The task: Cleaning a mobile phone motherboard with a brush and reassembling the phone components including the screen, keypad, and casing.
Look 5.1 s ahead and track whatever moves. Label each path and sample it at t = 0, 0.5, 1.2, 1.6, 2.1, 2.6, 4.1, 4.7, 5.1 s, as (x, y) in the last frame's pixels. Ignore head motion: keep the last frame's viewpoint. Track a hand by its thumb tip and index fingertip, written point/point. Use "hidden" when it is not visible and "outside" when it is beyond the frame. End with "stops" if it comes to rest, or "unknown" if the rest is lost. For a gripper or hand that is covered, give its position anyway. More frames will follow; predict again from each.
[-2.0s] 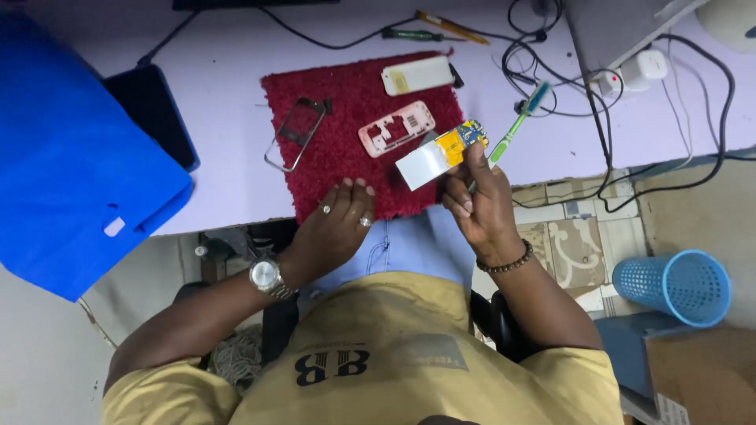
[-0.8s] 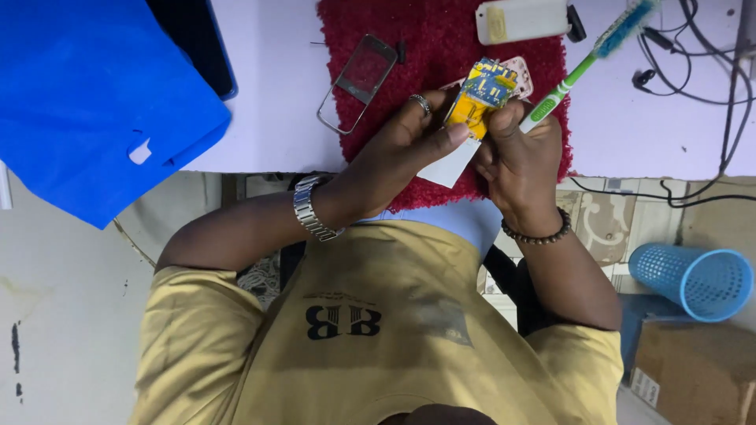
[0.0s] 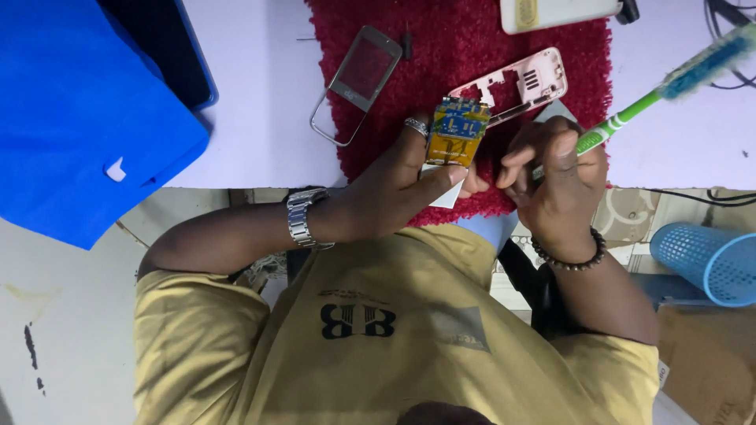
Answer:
green and white toothbrush: (632, 111) (624, 113) (547, 151) (528, 146) (526, 143) (632, 143) (638, 50) stops
pink phone housing frame: (509, 89) (509, 89) (509, 89) (509, 89) (509, 89) hidden hidden (460, 92) (460, 86)
left hand: (458, 172)/(451, 152) (461, 171)/(458, 154) (456, 166)/(468, 139) (454, 161)/(464, 145) (455, 161)/(464, 135) (449, 161)/(458, 132) (454, 161)/(458, 139) (461, 170)/(471, 134) (462, 163)/(474, 135)
right hand: (565, 137)/(508, 163) (553, 130)/(507, 164) (571, 157)/(568, 153) (554, 151)/(555, 158) (551, 148)/(557, 153) (677, 160)/(658, 167) outside (470, 144)/(486, 87) (516, 136)/(518, 119)

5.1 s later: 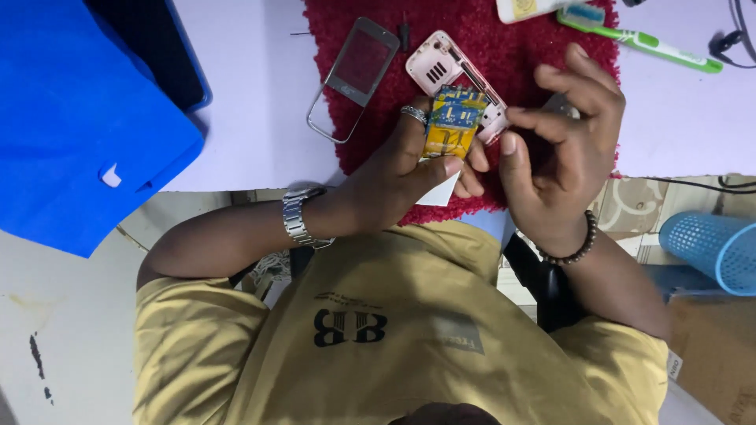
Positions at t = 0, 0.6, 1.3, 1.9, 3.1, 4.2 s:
left hand: (460, 160)/(472, 132) (463, 163)/(468, 125) (461, 161)/(475, 131) (457, 174)/(461, 116) (458, 173)/(458, 123) (455, 170)/(460, 127)
right hand: (514, 131)/(516, 114) (487, 138)/(498, 130) (499, 124)/(512, 112) (482, 133)/(499, 127) (486, 133)/(495, 131) (494, 151)/(500, 144)

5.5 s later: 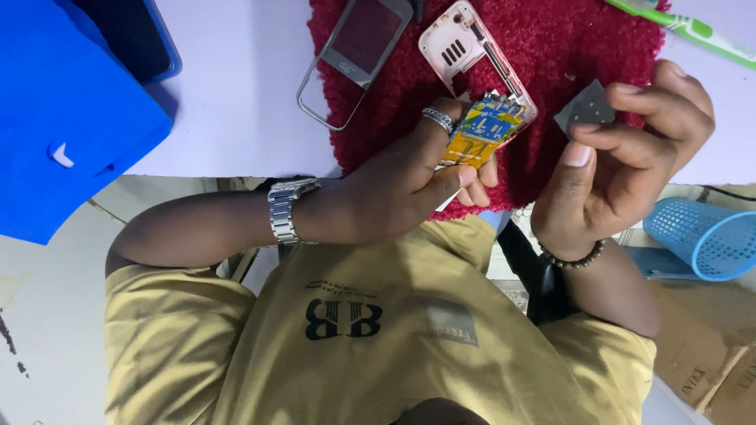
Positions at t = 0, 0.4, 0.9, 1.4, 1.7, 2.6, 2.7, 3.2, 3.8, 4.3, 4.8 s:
phone motherboard with attached screen: (474, 146) (475, 147) (480, 156) (478, 157) (483, 168) (538, 144) (510, 163) (496, 171) (498, 176) (505, 151) (501, 129)
left hand: (471, 170)/(490, 123) (473, 170)/(489, 143) (476, 174)/(491, 149) (477, 175)/(490, 155) (473, 189)/(490, 167) (467, 208)/(443, 126) (469, 210)/(480, 111) (463, 189)/(484, 98) (460, 200)/(492, 118) (457, 191)/(476, 102) (447, 169)/(475, 101)
right hand: (589, 148)/(583, 132) (562, 135)/(566, 126) (553, 145)/(553, 137) (552, 143)/(551, 130) (539, 166)/(543, 133) (524, 215)/(577, 195) (482, 220)/(541, 200) (479, 221)/(500, 193) (495, 207)/(500, 194) (497, 190)/(503, 179) (495, 171)/(501, 160)

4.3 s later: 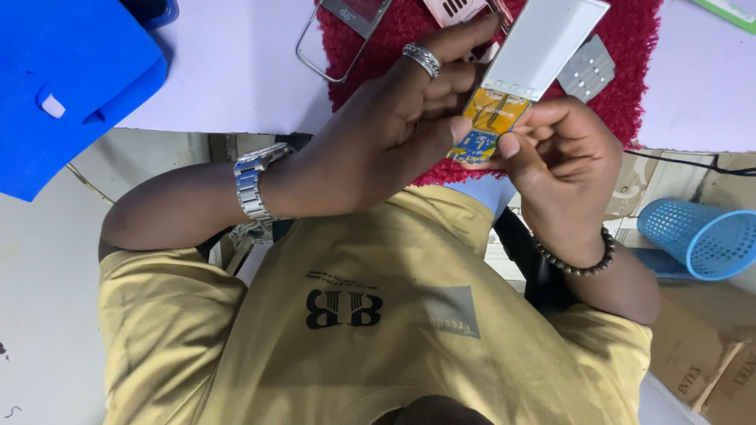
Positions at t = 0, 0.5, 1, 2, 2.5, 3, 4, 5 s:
phone motherboard with attached screen: (515, 87) (509, 72) (503, 71) (496, 72) (481, 67) (480, 91) (437, 128) (447, 104)
left hand: (466, 127)/(488, 26) (455, 113)/(484, 37) (454, 111)/(479, 41) (466, 100)/(499, 46) (436, 62)/(500, 31) (445, 73)/(495, 46) (403, 100)/(467, 96) (410, 82)/(473, 66)
right hand: (505, 135)/(510, 128) (502, 121)/(508, 111) (500, 120)/(503, 110) (525, 56)/(571, 17) (524, 72)/(564, 38) (475, 187)/(487, 174) (430, 217)/(421, 217) (428, 196)/(421, 200)

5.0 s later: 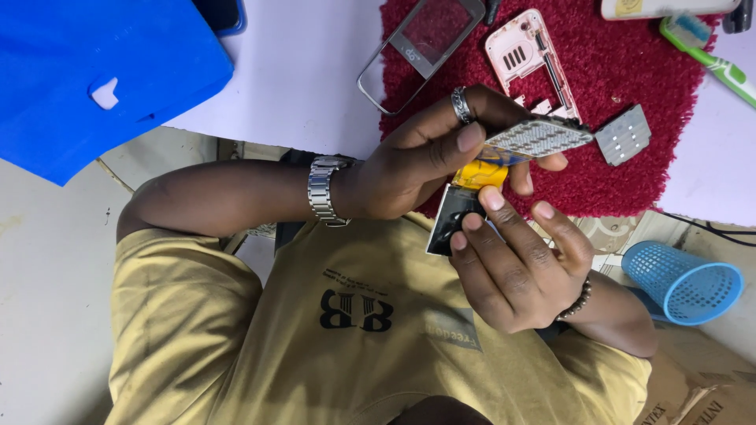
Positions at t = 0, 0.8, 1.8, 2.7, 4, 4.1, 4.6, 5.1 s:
phone motherboard with attached screen: (499, 159) (546, 177) (554, 145) (542, 115) (524, 115) stops
left hand: (474, 140)/(527, 128) (504, 187)/(547, 148) (512, 184)/(553, 132) (491, 154)/(522, 79) (478, 154)/(512, 87) (481, 160)/(507, 75) (478, 172)/(514, 81) (489, 166)/(520, 92)
right hand: (464, 238)/(456, 240) (580, 190)/(629, 182) (602, 152)/(665, 101) (529, 164)/(544, 147) (521, 164)/(531, 149) stops

